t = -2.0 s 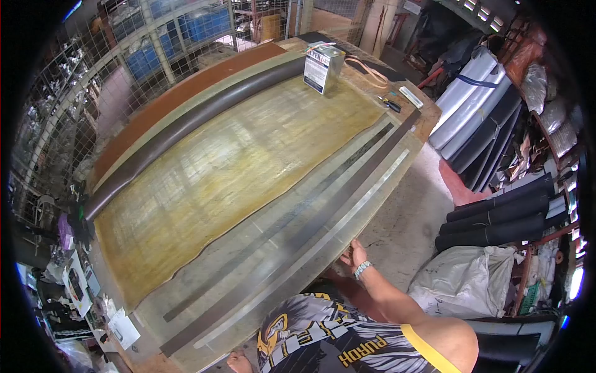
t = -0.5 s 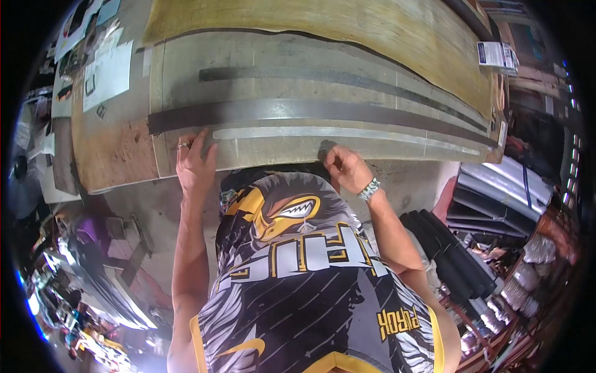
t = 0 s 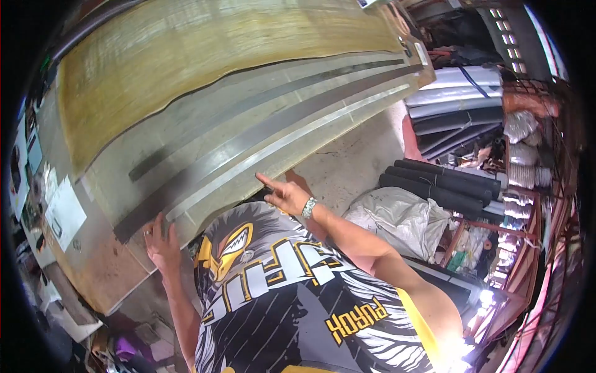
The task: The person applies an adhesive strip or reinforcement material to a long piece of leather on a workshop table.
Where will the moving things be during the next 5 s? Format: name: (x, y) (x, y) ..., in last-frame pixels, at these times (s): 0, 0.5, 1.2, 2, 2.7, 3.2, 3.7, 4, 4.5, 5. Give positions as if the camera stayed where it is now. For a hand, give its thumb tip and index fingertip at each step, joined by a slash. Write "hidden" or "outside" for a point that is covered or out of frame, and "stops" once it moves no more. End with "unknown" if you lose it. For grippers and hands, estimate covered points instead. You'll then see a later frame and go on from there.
long white reinforcement strip: (291, 137) (291, 137) (291, 137) (167, 197) (160, 189) (142, 175) (138, 172) (139, 172) (139, 171) (143, 170)
left hand: (171, 227)/(160, 216) (152, 229)/(154, 231) (173, 226)/(163, 218) (151, 201)/(156, 207) (147, 197)/(150, 195) (133, 191)/(128, 184) (132, 186)/(123, 181) stops
right hand: (267, 199)/(259, 174) (289, 189)/(285, 169) (263, 180)/(272, 183) (183, 190)/(183, 184) (173, 181)/(178, 180) (151, 170)/(161, 169) (147, 166)/(158, 166) stops

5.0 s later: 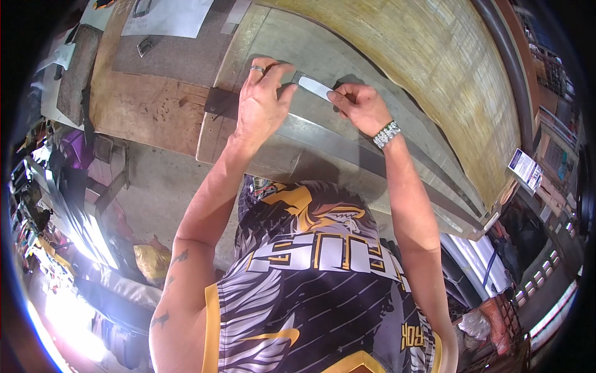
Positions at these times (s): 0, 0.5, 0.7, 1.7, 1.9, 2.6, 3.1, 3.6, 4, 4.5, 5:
long white reinforcement strip: (318, 89) (317, 89) (317, 88) (354, 110) (355, 109) (356, 110) (354, 109) (355, 110) (356, 110) (355, 110) (367, 115)
left hand: (292, 89)/(291, 69) (282, 85)/(287, 68) (281, 84)/(287, 68) (310, 90)/(322, 78) (318, 94)/(329, 81) (323, 96)/(333, 86) (322, 96)/(333, 86) (322, 96)/(332, 86) (321, 96)/(333, 86) (307, 96)/(326, 84) (360, 147)/(366, 112)
right hand: (330, 94)/(336, 107) (329, 95)/(336, 106) (330, 94)/(335, 106) (376, 125)/(377, 130) (378, 125)/(381, 131) stops

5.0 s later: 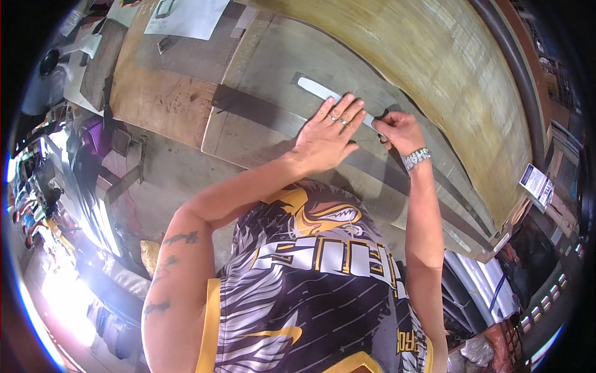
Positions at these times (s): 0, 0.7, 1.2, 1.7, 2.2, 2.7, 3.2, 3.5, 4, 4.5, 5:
long white reinforcement strip: (368, 119) (351, 108) (406, 148) (413, 153) (412, 152) (412, 153) (412, 153) (412, 153) (413, 154) (435, 173) (436, 174)
left hand: (356, 147)/(362, 112) (367, 135)/(377, 125) (373, 127)/(378, 118) (379, 133)/(386, 123) (379, 135)/(386, 123) (379, 134)/(386, 124) (379, 134)/(386, 125) (380, 134)/(387, 126) (400, 153)/(415, 144) (412, 159)/(423, 151) (415, 161)/(421, 154)
right hand: (375, 123)/(381, 131) (377, 123)/(380, 129) (415, 158)/(415, 164) (418, 158)/(418, 164) (417, 158)/(418, 164) (417, 158)/(419, 165) (416, 157)/(419, 165) (416, 157)/(419, 166) (415, 155)/(417, 164) (437, 178)/(437, 185) (437, 179)/(438, 184)

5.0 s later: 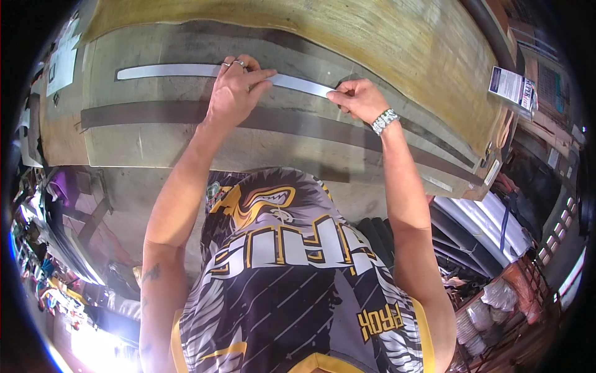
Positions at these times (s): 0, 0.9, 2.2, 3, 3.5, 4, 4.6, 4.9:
long white reinforcement strip: (317, 90) (316, 89) (353, 102) (366, 106) (367, 107) (367, 106) (363, 105) (346, 98)
left hand: (267, 84)/(272, 71) (268, 83)/(272, 70) (319, 92)/(325, 77) (334, 101)/(339, 88) (334, 100)/(338, 87) (335, 101)/(340, 90) (328, 117)/(346, 94) (360, 130)/(380, 110)
right hand: (327, 96)/(337, 104) (327, 94)/(335, 102) (369, 114)/(372, 120) (384, 115)/(387, 124) (386, 115)/(388, 123) (384, 114)/(387, 122) (383, 112)/(381, 114) (382, 113)/(384, 119)

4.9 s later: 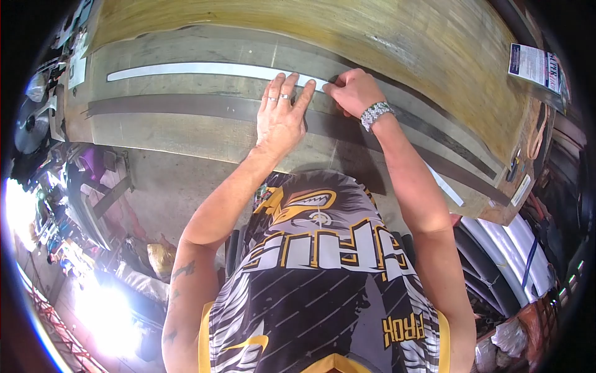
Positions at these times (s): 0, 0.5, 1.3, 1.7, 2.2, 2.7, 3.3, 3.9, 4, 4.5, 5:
long white reinforcement strip: (270, 74) (268, 73) (271, 74) (270, 74) (271, 73) (271, 74) (287, 76) (300, 79) stops
left hand: (295, 108)/(312, 81) (302, 105)/(315, 81) (320, 113)/(328, 86) (321, 113)/(328, 86) (324, 115)/(329, 85) (331, 119)/(334, 87) (371, 133)/(365, 99) (377, 135)/(377, 103) stops
right hand: (326, 87)/(336, 96) (371, 106)/(377, 116) (373, 102)/(380, 112) (373, 103)/(379, 112) (374, 101)/(378, 109) (373, 101)/(378, 110) (398, 120)/(396, 124) (412, 120)/(417, 130) stops

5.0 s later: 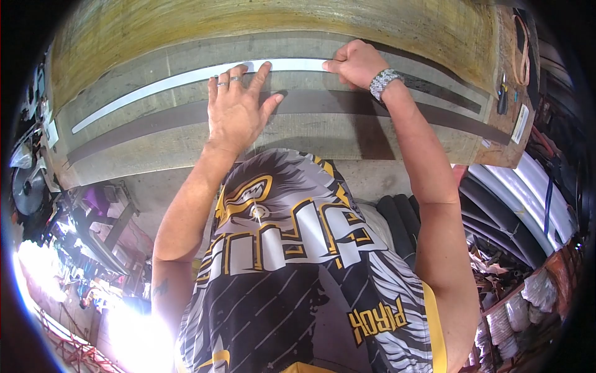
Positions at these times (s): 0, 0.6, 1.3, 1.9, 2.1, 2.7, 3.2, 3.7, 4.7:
long white reinforcement strip: (182, 78) (160, 86) (138, 94) (143, 92) (151, 89) (169, 87) (205, 70) (211, 70) (217, 71)
left hand: (278, 96)/(266, 64) (256, 101)/(237, 62) (92, 118)/(79, 112) (82, 121)/(72, 130) (135, 97)/(109, 101) (321, 73)/(318, 42) (328, 73)/(329, 53) (333, 71)/(335, 58) (337, 71)/(337, 59)
right hand: (323, 65)/(342, 75) (326, 64)/(339, 72) (335, 66)/(348, 73) (328, 64)/(342, 72) (326, 64)/(341, 73) (339, 64)/(341, 78) (386, 76)/(393, 84) (386, 75)/(394, 84) (386, 76)/(391, 80)

